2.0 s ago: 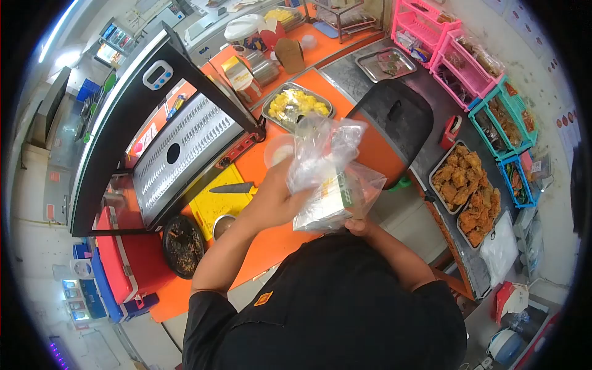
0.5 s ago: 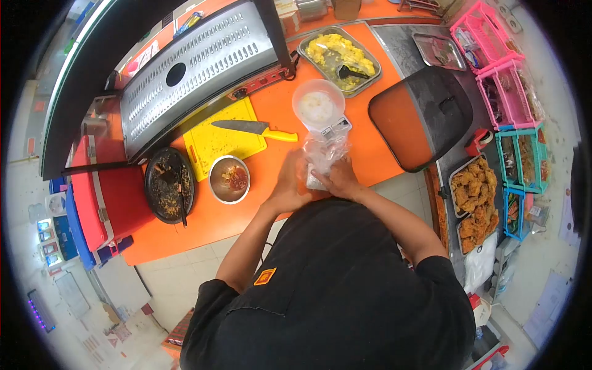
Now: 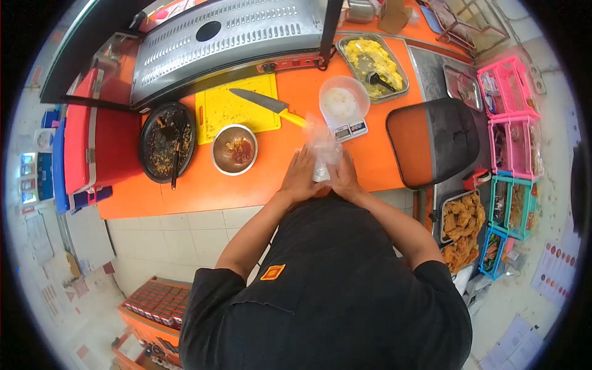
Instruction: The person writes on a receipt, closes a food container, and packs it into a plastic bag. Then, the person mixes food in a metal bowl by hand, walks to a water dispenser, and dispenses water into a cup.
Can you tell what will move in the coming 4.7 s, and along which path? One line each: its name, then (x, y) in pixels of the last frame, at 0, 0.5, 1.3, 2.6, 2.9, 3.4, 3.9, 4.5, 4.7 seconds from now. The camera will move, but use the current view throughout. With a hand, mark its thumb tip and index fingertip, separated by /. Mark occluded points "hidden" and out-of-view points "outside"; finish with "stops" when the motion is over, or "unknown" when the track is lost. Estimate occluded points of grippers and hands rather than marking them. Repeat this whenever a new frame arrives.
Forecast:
takeaway food box in a clear plastic bag: (322, 165) (320, 154) (299, 158) (319, 145) (319, 147) (308, 122) (354, 114) (355, 135) (350, 135)
left hand: (327, 182)/(322, 153) (331, 176)/(322, 137) (316, 147)/(311, 133) (313, 151)/(315, 144) (307, 146)/(309, 141) (287, 86)/(282, 93) (326, 80)/(329, 69) (347, 122)/(353, 107) (325, 112)/(329, 107)
right hand: (329, 167)/(328, 149) (325, 142)/(327, 126) (301, 164)/(295, 147) (311, 155)/(315, 131) (309, 162)/(313, 133) (325, 160)/(344, 128) (329, 149)/(386, 132) (378, 132)/(336, 135) (398, 151)/(388, 130)

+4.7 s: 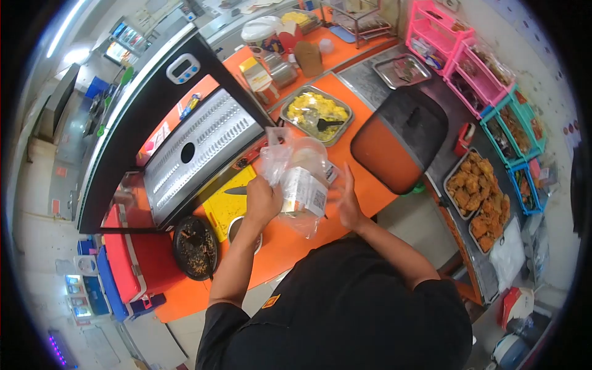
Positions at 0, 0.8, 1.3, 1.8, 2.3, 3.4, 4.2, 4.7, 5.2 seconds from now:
takeaway food box in a clear plastic bag: (302, 189) (356, 228) (361, 221) (333, 222) (320, 236) (298, 225) (292, 224) (290, 225) (286, 224)
left hand: (273, 184)/(276, 178) (348, 222)/(346, 207) (377, 195)/(367, 193) (341, 204)/(334, 208) (305, 237)/(311, 249) (294, 239)/(292, 229) (288, 227)/(286, 228) (286, 226)/(289, 230) (284, 226)/(289, 228)
right hand: (338, 180)/(335, 165) (374, 212)/(363, 220) (539, 224)/(539, 225) (530, 226)/(531, 229) (528, 230)/(531, 233) (303, 215)/(297, 214) (297, 217)/(295, 214) (296, 220)/(291, 215) (294, 228)/(290, 226)

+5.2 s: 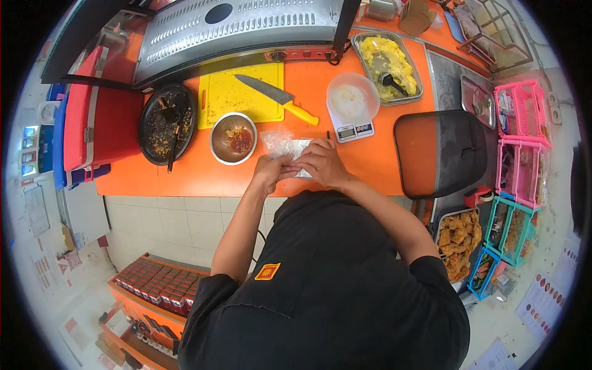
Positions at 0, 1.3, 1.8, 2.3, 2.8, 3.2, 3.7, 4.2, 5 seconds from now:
right hand: (302, 167)/(300, 162) (300, 162)/(301, 159) (300, 160)/(301, 159) (299, 154)/(300, 152) (311, 145)/(310, 141) (310, 150)/(310, 140) (309, 157)/(305, 148) (306, 165)/(307, 162) (310, 195)/(311, 192)

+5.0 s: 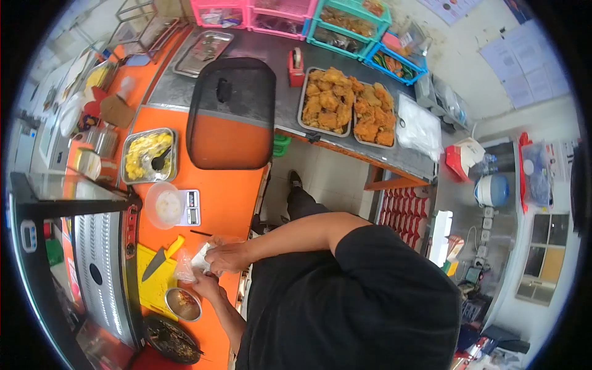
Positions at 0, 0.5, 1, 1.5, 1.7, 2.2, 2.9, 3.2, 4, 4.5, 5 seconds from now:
takeaway food box in a clear plastic bag: (201, 261) (284, 210) (424, 170) (463, 211) (466, 217) stops
left hand: (193, 267)/(203, 268) (314, 211)/(304, 207) (388, 170)/(384, 157) (361, 170)/(361, 162) (314, 173)/(311, 169) (295, 194)/(292, 190) (296, 199)/(293, 195) (291, 201)/(286, 198) (291, 201)/(287, 198) (291, 202)/(288, 198) (282, 209)/(281, 204)
right hand: (221, 276)/(221, 274) (299, 218)/(295, 202) (443, 184)/(447, 173) (473, 215)/(477, 215) (481, 210)/(488, 211) (339, 197)/(339, 196) (324, 206)/(324, 207) unknown

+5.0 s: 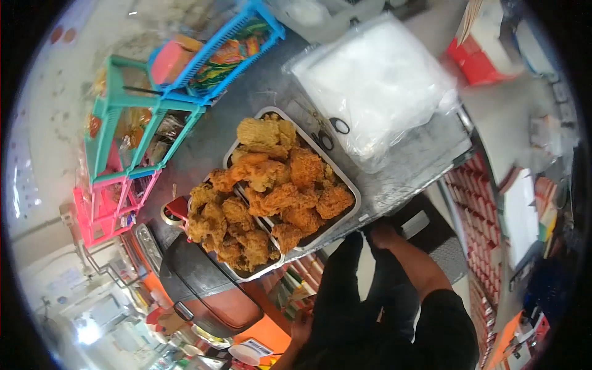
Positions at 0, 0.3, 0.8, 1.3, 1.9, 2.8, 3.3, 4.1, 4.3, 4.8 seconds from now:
small yellowish piece of fried food: hidden hidden hidden (336, 173) (281, 356) outside outside outside outside outside
left hand: (313, 315)/(310, 309) (309, 312)/(308, 309) (323, 318)/(328, 316) (341, 318)/(348, 316) outside outside outside outside stops
right hand: (376, 238)/(375, 235) (392, 222)/(392, 219) (330, 178)/(323, 163) (341, 171)/(348, 159) (281, 356)/(278, 353) outside outside outside outside outside

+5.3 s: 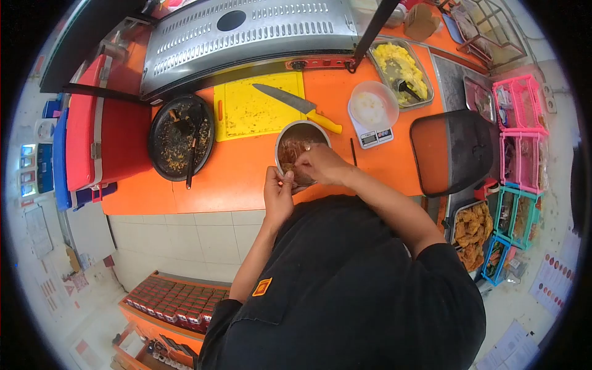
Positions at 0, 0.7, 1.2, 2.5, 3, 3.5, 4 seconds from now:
small yellowish piece of fried food: (289, 166) (287, 160) (307, 146) (294, 167) (310, 145) stops
right hand: (303, 170)/(301, 168) (302, 167)/(294, 163) (322, 154)/(317, 147) (306, 177)/(304, 169) (323, 163)/(320, 156) stops

